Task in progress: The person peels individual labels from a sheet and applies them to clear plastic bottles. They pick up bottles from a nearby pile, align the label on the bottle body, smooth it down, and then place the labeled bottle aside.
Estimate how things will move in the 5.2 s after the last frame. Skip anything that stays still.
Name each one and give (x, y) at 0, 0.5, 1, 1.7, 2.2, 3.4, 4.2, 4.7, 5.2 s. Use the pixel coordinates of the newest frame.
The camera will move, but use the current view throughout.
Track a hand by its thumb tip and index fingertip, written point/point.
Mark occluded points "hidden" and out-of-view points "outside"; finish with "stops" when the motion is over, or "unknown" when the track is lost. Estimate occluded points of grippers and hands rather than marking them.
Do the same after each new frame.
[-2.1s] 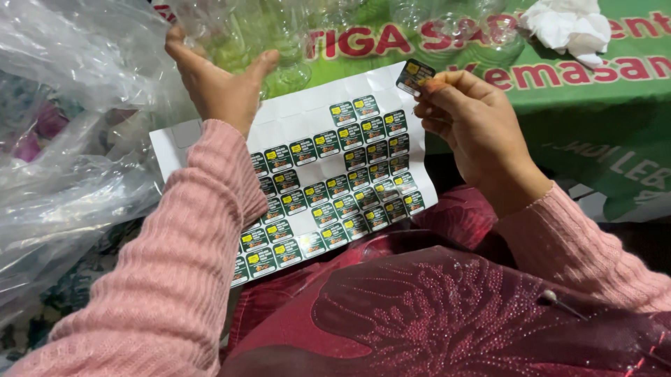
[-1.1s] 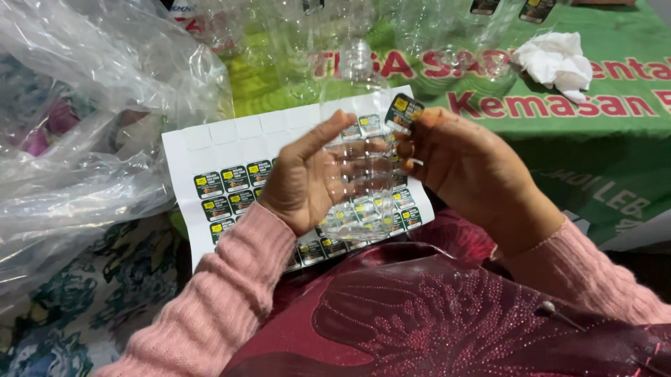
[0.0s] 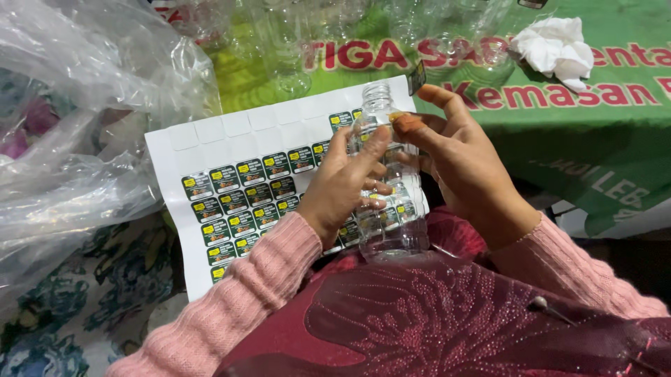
small dark green label: (416, 78) (407, 88) (400, 109) (380, 138) (374, 146) (384, 137) (395, 122) (391, 127) (392, 129)
clear plastic bottle: (386, 173) (382, 173) (371, 172) (367, 172) (361, 180) (365, 166) (378, 157) stops
left hand: (378, 134)/(367, 131) (390, 157)/(367, 129) (367, 132)/(359, 121) (356, 131)/(352, 123) (345, 142)/(345, 144) (354, 134)/(349, 127) (362, 125)/(362, 114) (361, 127)/(355, 104) (363, 129)/(352, 100)
right hand: (409, 119)/(419, 90) (414, 122)/(411, 101) (431, 110)/(417, 120) (409, 134)/(399, 145) (394, 148)/(388, 154) (399, 135)/(411, 144) (426, 116)/(417, 126) (422, 123)/(410, 131) (423, 128)/(409, 133)

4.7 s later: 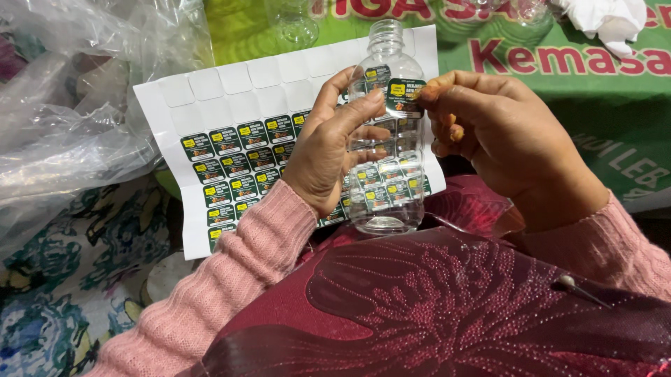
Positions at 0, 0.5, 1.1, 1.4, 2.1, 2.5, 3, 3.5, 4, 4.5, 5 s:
white sheet of labels: (288, 138) (288, 138) (288, 138) (288, 138) (288, 138) (288, 138) (301, 139) (312, 161) (315, 160) (314, 161) (313, 165)
small dark green label: (405, 97) (405, 99) (407, 105) (407, 107) (400, 113) (399, 105) outside outside outside outside outside
clear plastic bottle: (386, 131) (384, 130) (381, 127) (377, 124) (370, 130) (372, 131) (248, 50) (220, 7) outside outside outside
left hand: (373, 96)/(365, 72) (375, 97)/(362, 68) (381, 103)/(354, 63) (382, 109)/(348, 56) (377, 114)/(343, 66) (372, 106)/(343, 69) (205, 12)/outside unknown
right hand: (439, 93)/(425, 102) (439, 99)/(424, 104) (426, 99)/(418, 106) (423, 99)/(419, 108) (411, 105)/(424, 113) (406, 107)/(428, 79) (424, 26)/(435, 6) (381, 49)/(388, 41) (380, 48)/(387, 41) (380, 52)/(387, 44) (380, 53)/(388, 46)

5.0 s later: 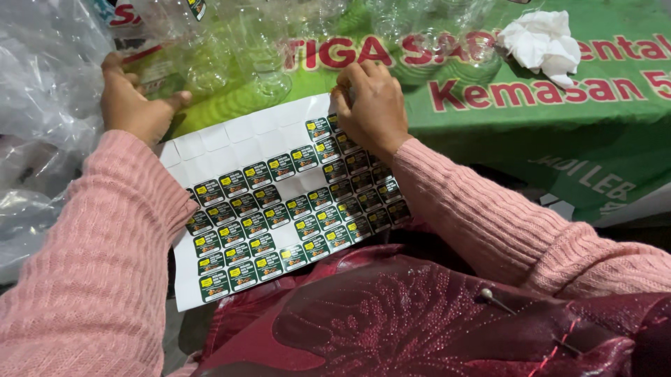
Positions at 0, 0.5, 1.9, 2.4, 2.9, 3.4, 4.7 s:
clear plastic bottle: hidden hidden hidden hidden hidden outside (324, 44)
clear plastic bottle: hidden hidden hidden hidden hidden (10, 153) (397, 39)
left hand: (186, 100)/(126, 57) (162, 117)/(150, 100) unknown
right hand: (338, 92)/(344, 86) (336, 90)/(339, 85) outside outside outside outside (369, 78)/(412, 37)

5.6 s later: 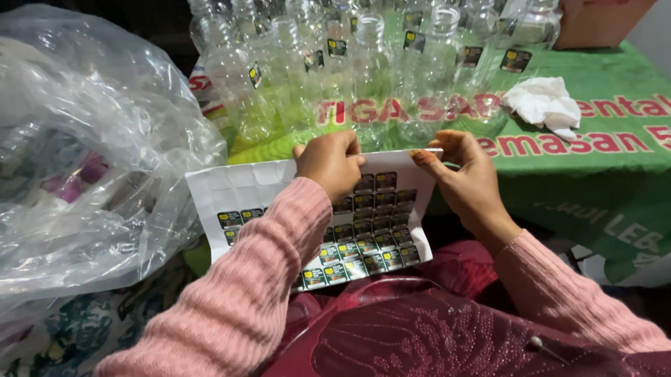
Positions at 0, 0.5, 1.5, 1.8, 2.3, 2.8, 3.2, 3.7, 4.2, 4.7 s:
white sheet of labels: (320, 220) (362, 204) (362, 200) (361, 202) (363, 211) (364, 215) (359, 216) (359, 219) (358, 219) (353, 219)
small dark green label: (364, 182) (364, 182) (364, 182) (364, 182) (412, 180) (420, 189) (414, 192) (411, 190) (411, 198) (412, 196)
left hand: (362, 160)/(356, 158) (350, 159)/(339, 148) (366, 149)/(353, 134) (379, 154)/(376, 150) (398, 165)/(399, 156) (399, 176)/(405, 165) (399, 183)/(406, 168) (395, 175)/(406, 161) (389, 181)/(402, 170) (393, 182)/(407, 172)
right hand: (420, 153)/(434, 139) (470, 125)/(464, 126) (471, 109)/(464, 105) (468, 131)/(473, 124) (406, 182)/(416, 169) (411, 193)/(421, 174) (409, 196)/(416, 177) (411, 197)/(422, 177) (405, 210)/(398, 192) (407, 207)/(406, 192)

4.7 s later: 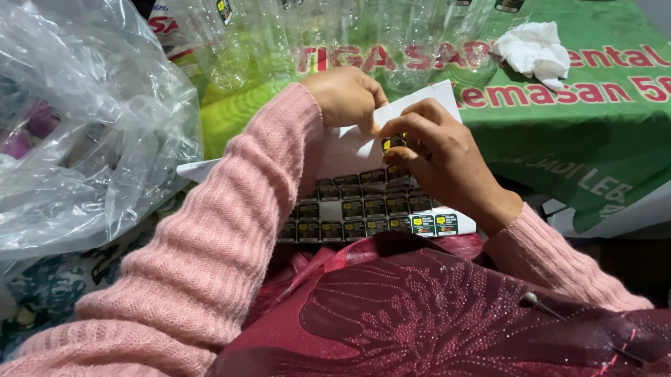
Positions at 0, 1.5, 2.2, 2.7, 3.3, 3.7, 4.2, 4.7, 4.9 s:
white sheet of labels: (330, 173) (324, 173) (325, 168) (319, 175) (326, 170) (326, 167) (337, 155) (345, 158) (347, 160)
small dark green label: (393, 143) (386, 155) (373, 143) (379, 150) (379, 142) (378, 141) (375, 122) (377, 171) (380, 167)
left hand: (373, 131)/(389, 121) (369, 137)/(382, 125) (350, 126)/(369, 113) (378, 162)/(389, 129) (377, 154)/(390, 132) (366, 147)/(390, 133) (356, 116)/(363, 109) (401, 170)/(383, 153) (391, 170)/(371, 161)
right hand: (388, 157)/(387, 140) (387, 161)/(381, 149) (410, 122)/(443, 80) (438, 115)/(417, 130) (442, 110)/(415, 117) (438, 111)/(413, 117) (445, 99)/(428, 103) (425, 139)/(389, 163) (406, 158)/(380, 153)

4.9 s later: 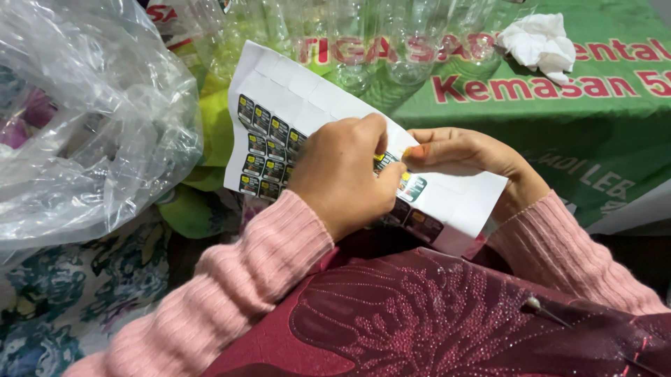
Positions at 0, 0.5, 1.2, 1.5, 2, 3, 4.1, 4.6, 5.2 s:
white sheet of labels: (351, 155) (343, 155) (331, 153) (331, 155) (330, 156) (348, 153) (347, 140) stops
clear plastic bottle: (352, 44) (352, 44) (352, 44) (352, 44) (352, 44) (352, 44) (352, 44) (367, 27) (378, 72)
small dark green label: (386, 162) (376, 167) hidden hidden hidden hidden (405, 105) (466, 67) (487, 34)
left hand: (397, 165)/(376, 156) (381, 178)/(360, 180) (372, 180)/(357, 189) (374, 182)/(356, 186) (376, 181)/(358, 186) (365, 161)/(368, 169) (380, 91)/(377, 108) (388, 24)/outside (327, 4)/(359, 13)
right hand: (413, 153)/(385, 148) (399, 153)/(382, 132) (387, 160)/(378, 144) (382, 163)/(375, 147) (382, 163)/(375, 146) (407, 142)/(402, 130) (409, 103)/(428, 100) (479, 73)/(479, 69) (523, 39)/(498, 46)

